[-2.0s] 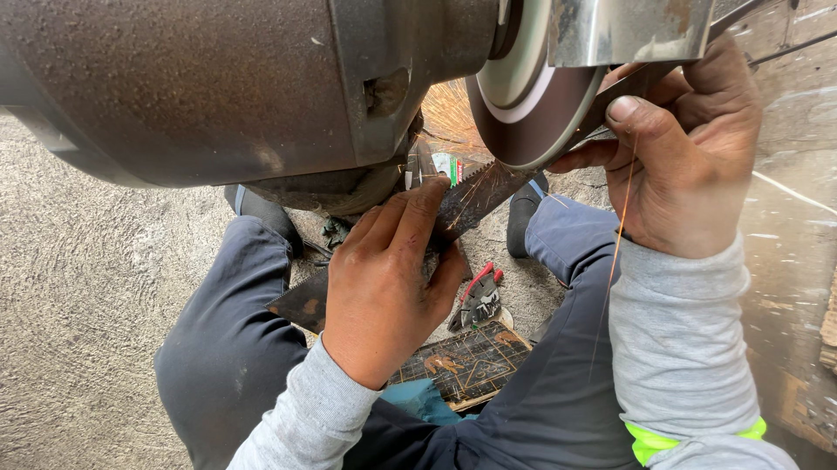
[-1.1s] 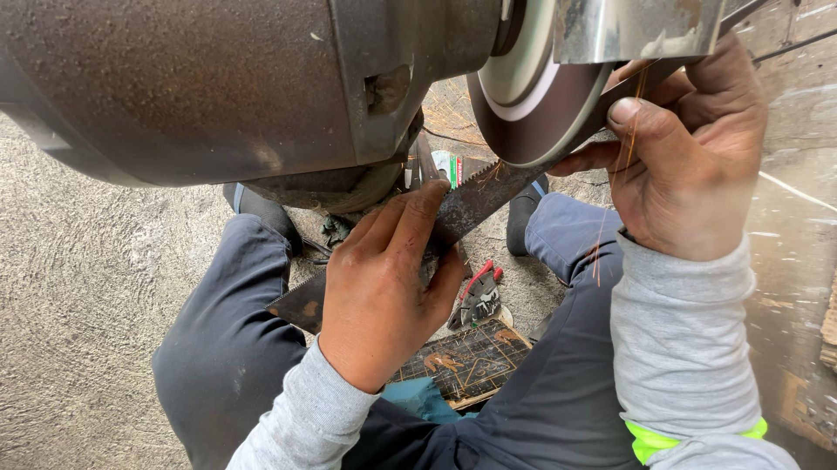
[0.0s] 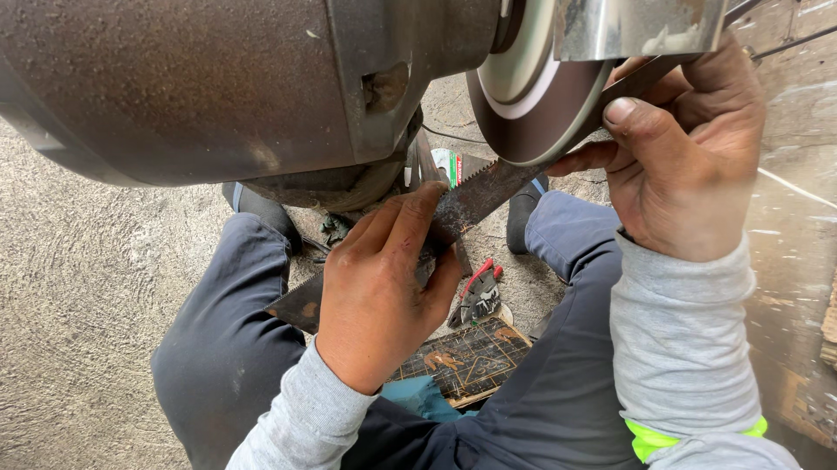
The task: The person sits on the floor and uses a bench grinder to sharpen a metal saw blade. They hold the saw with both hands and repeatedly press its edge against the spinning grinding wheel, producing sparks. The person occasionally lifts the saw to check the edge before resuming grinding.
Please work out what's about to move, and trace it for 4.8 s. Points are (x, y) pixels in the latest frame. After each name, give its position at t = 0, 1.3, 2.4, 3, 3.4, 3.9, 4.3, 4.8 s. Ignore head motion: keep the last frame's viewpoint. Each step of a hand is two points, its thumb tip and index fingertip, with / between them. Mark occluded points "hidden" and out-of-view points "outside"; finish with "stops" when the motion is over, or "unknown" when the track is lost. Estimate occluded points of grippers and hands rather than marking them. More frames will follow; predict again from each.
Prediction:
long tapered metal saw blade: (479, 195) (472, 198) (469, 201) (468, 201) stops
left hand: (446, 250)/(435, 182) (441, 250)/(430, 184) (442, 252)/(428, 186) (437, 252)/(426, 189) stops
right hand: (624, 105)/(643, 17) (615, 105)/(626, 51) (604, 104)/(627, 55) (606, 108)/(616, 48) (606, 113)/(618, 50) (603, 109)/(626, 36) (604, 115)/(619, 56) (598, 113)/(616, 50)

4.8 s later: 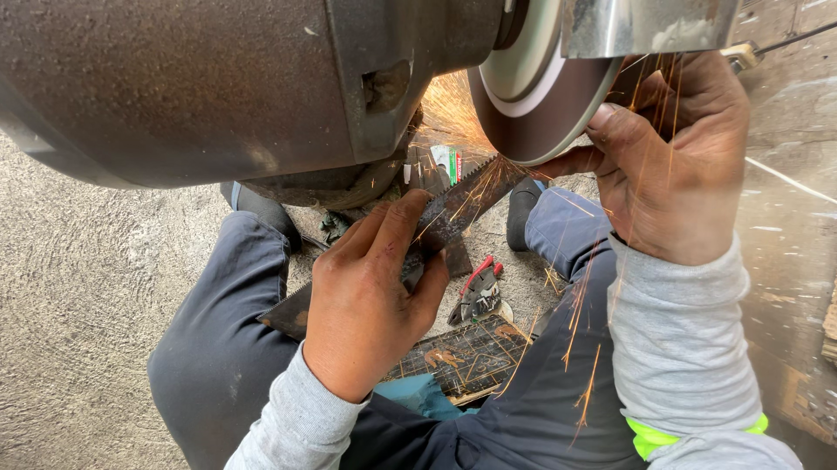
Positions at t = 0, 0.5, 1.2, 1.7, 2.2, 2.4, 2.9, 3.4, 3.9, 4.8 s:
long tapered metal saw blade: (464, 204) (463, 204) (461, 206) (460, 206) (458, 206) (457, 207) (458, 208) (455, 209) (453, 212) (449, 215)
left hand: (435, 255)/(419, 190) (433, 260)/(419, 191) (433, 255)/(417, 193) (429, 263)/(418, 195) (430, 262)/(414, 195) (428, 257)/(413, 194) (427, 264)/(415, 197) (426, 260)/(411, 196) (426, 265)/(412, 200) (421, 266)/(410, 205)
right hand: (601, 108)/(620, 42) (601, 111)/(623, 50) (595, 113)/(620, 40) (601, 117)/(619, 53) (590, 112)/(613, 44) (590, 113)/(611, 40) (591, 117)/(611, 53) (590, 118)/(610, 53) (590, 124)/(609, 62) (582, 127)/(604, 64)

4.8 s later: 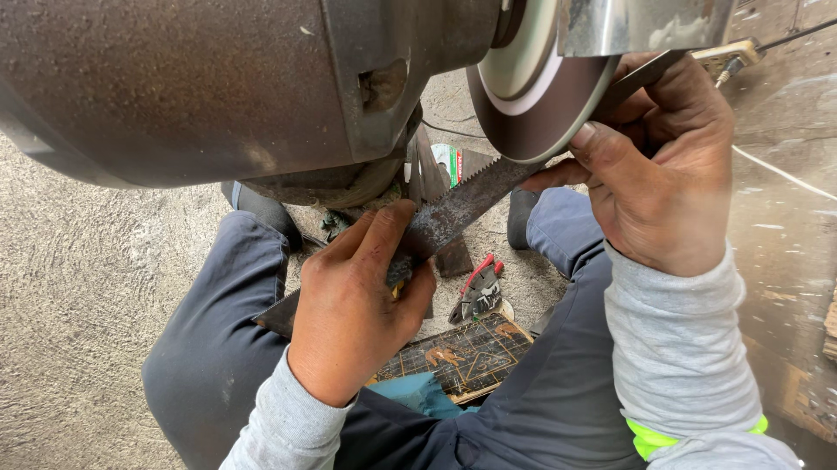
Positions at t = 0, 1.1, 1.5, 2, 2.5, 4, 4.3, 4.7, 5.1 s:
long tapered metal saw blade: (450, 214) (449, 216) (446, 216) (444, 225) (460, 241) (445, 250) (456, 249) (456, 237) (454, 230)
left hand: (422, 265)/(411, 204) (421, 266)/(407, 205) (419, 267)/(405, 204) (427, 273)/(410, 212) (444, 281)/(426, 218) (424, 277)/(412, 220) (436, 272)/(423, 210) (421, 274)/(424, 203) (421, 287)/(429, 213)
right hand: (583, 126)/(605, 63) (578, 128)/(595, 77) (572, 126)/(590, 69) (570, 124)/(570, 90) (572, 143)/(554, 139) (624, 160)/(608, 157) (622, 154)/(607, 147) (601, 122)/(585, 104) (738, 145)/(713, 125)

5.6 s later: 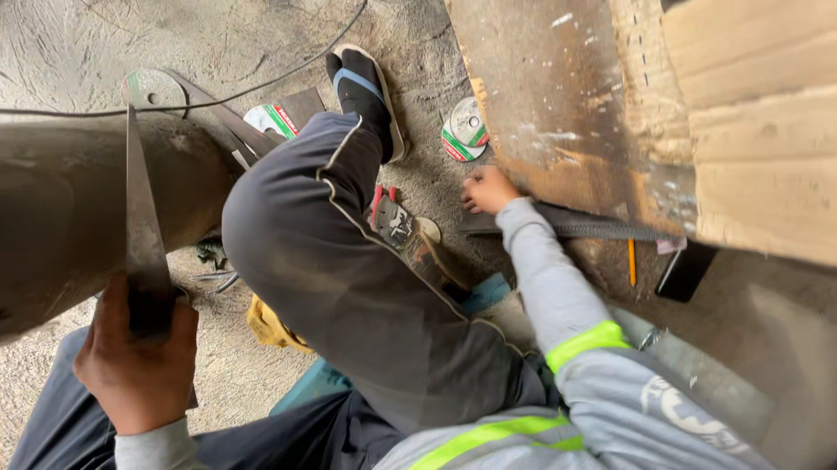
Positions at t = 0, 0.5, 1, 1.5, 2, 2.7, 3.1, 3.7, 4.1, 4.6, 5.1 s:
long tapered metal saw blade: (148, 268) (176, 260) (177, 277) (181, 269) (177, 276) (199, 270) (156, 278) (69, 288) (67, 286) (62, 287) (61, 286)
red-handled tin snips: (390, 219) (390, 219) (390, 219) (390, 219) (377, 197) (387, 247) (404, 214) stops
gray cutting disc with green and red label: (468, 121) (463, 129) (411, 175) (424, 198) hidden hidden hidden hidden hidden hidden hidden
left hand: (183, 299)/(125, 277) (201, 286)/(157, 258) (218, 292)/(167, 273) (215, 297)/(170, 273) (211, 301)/(167, 276) (217, 311)/(165, 269) (183, 315)/(112, 278) (120, 316)/(8, 285) (129, 317)/(15, 284) (122, 315)/(17, 282) (120, 313)/(16, 283)
right hand: (456, 177)/(455, 179) (466, 106)/(465, 66) (413, 158)/(402, 139) (431, 170)/(428, 165) (374, 188)/(390, 166) (417, 106)/(416, 103) outside (66, 99)/(68, 91) (42, 114)/(64, 94) (15, 121)/(44, 90) (12, 126)/(40, 95)

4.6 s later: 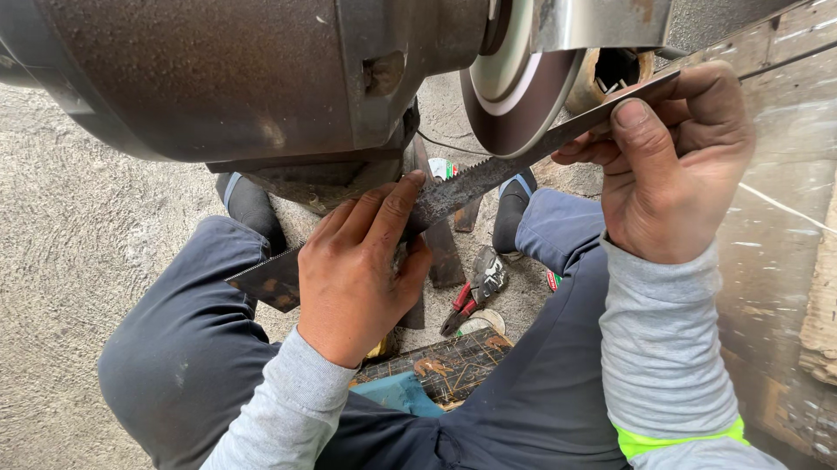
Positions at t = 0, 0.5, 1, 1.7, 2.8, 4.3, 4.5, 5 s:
right hand: (634, 106)/(646, 100) (630, 107)/(642, 100) (622, 102)/(638, 105) (615, 104)/(631, 100) (615, 100)/(632, 104) (607, 103)/(625, 101) (613, 99)/(630, 105) (608, 106)/(627, 105)

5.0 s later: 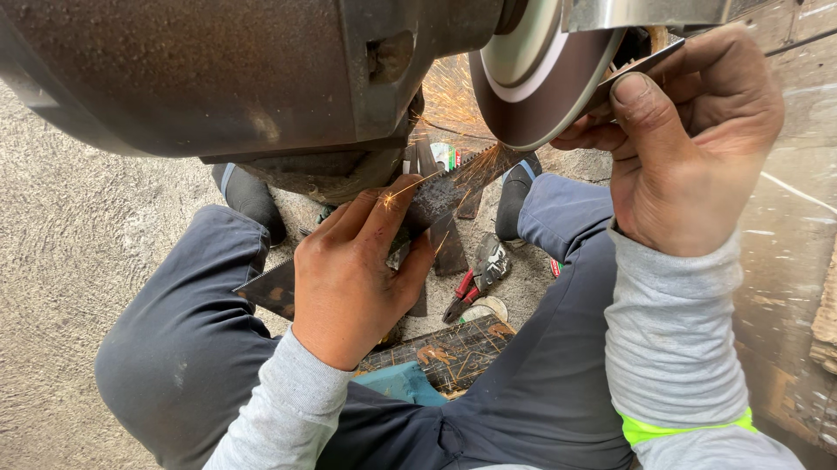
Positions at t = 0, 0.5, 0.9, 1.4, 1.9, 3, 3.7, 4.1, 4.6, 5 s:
left hand: (422, 235)/(414, 174) (423, 232)/(410, 173) (421, 236)/(410, 178) (417, 238)/(408, 178) (422, 236)/(408, 180) (420, 237)/(409, 183) (418, 238)/(404, 184) stops
right hand: (630, 86)/(650, 85) (626, 83)/(645, 80) (630, 89)/(653, 87) (627, 87)/(647, 85) (621, 89)/(644, 89) (624, 84)/(643, 84) (619, 86)/(639, 90) (617, 87)/(640, 87) stops

